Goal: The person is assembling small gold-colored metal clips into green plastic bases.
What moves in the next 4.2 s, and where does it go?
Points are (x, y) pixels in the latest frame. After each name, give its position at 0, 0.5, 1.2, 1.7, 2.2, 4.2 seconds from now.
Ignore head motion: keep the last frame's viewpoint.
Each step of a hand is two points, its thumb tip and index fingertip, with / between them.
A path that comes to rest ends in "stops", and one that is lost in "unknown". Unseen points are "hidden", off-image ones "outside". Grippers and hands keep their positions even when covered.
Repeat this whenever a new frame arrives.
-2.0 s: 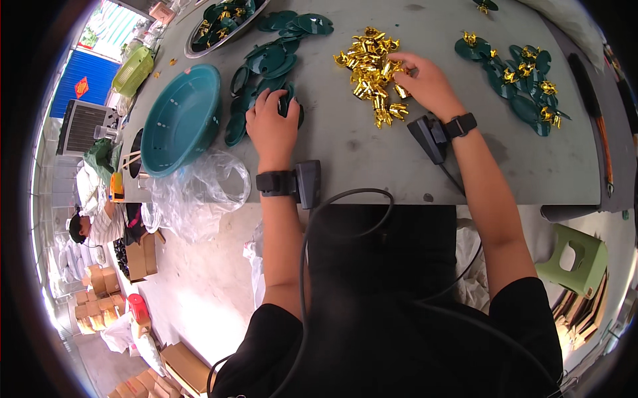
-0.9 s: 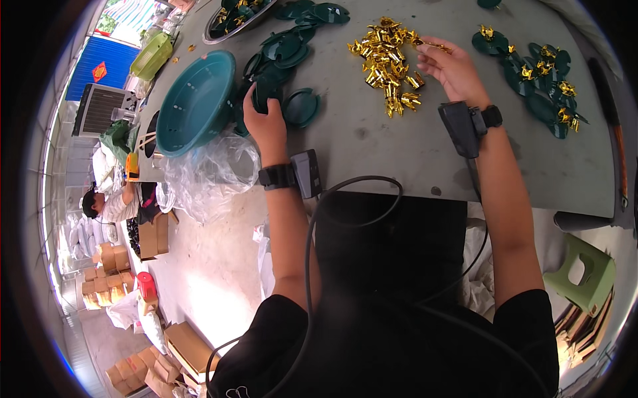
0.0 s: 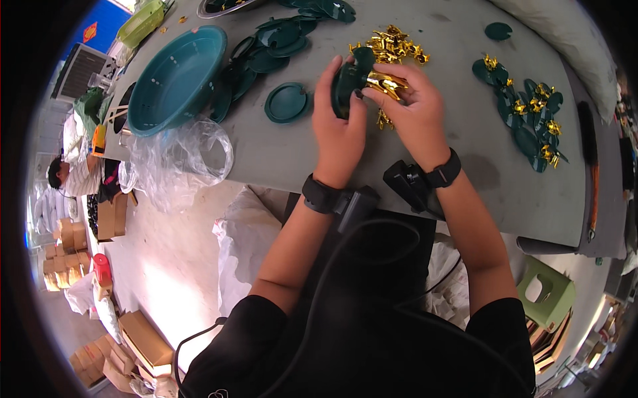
green plastic base: (360, 68) (367, 72) (483, 38) hidden hidden hidden
green plastic base: (343, 92) (357, 97) (347, 86) (350, 92) (362, 100) (383, 96)
gold metal clip: (381, 81) (386, 82) (487, 56) hidden hidden hidden
left hand: (355, 95)/(334, 60) (366, 102)/(353, 64) (347, 96)/(335, 62) (346, 85)/(357, 74) (353, 84)/(363, 81) (368, 78)/(373, 76)
right hand: (367, 93)/(375, 70) (375, 93)/(387, 73) (490, 52)/(473, 53) (396, 68)/(391, 63) (381, 84)/(378, 68) (401, 80)/(382, 88)

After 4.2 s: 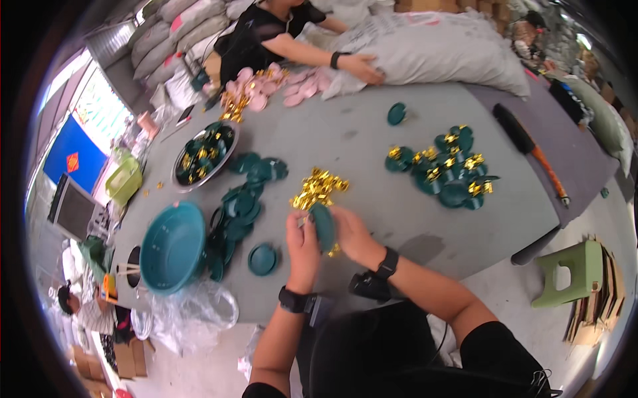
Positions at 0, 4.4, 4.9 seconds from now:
left hand: (307, 218)/(310, 214) (139, 375)/(128, 350) (150, 371)/(140, 349)

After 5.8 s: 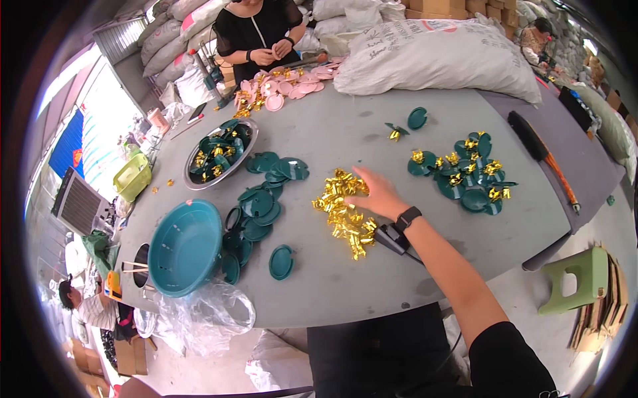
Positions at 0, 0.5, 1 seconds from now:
left hand: (115, 291)/(105, 265) (152, 362)/(140, 341) (301, 267)/(271, 243)
right hand: (349, 200)/(355, 170) (351, 183)/(352, 168) (350, 185)/(350, 171)

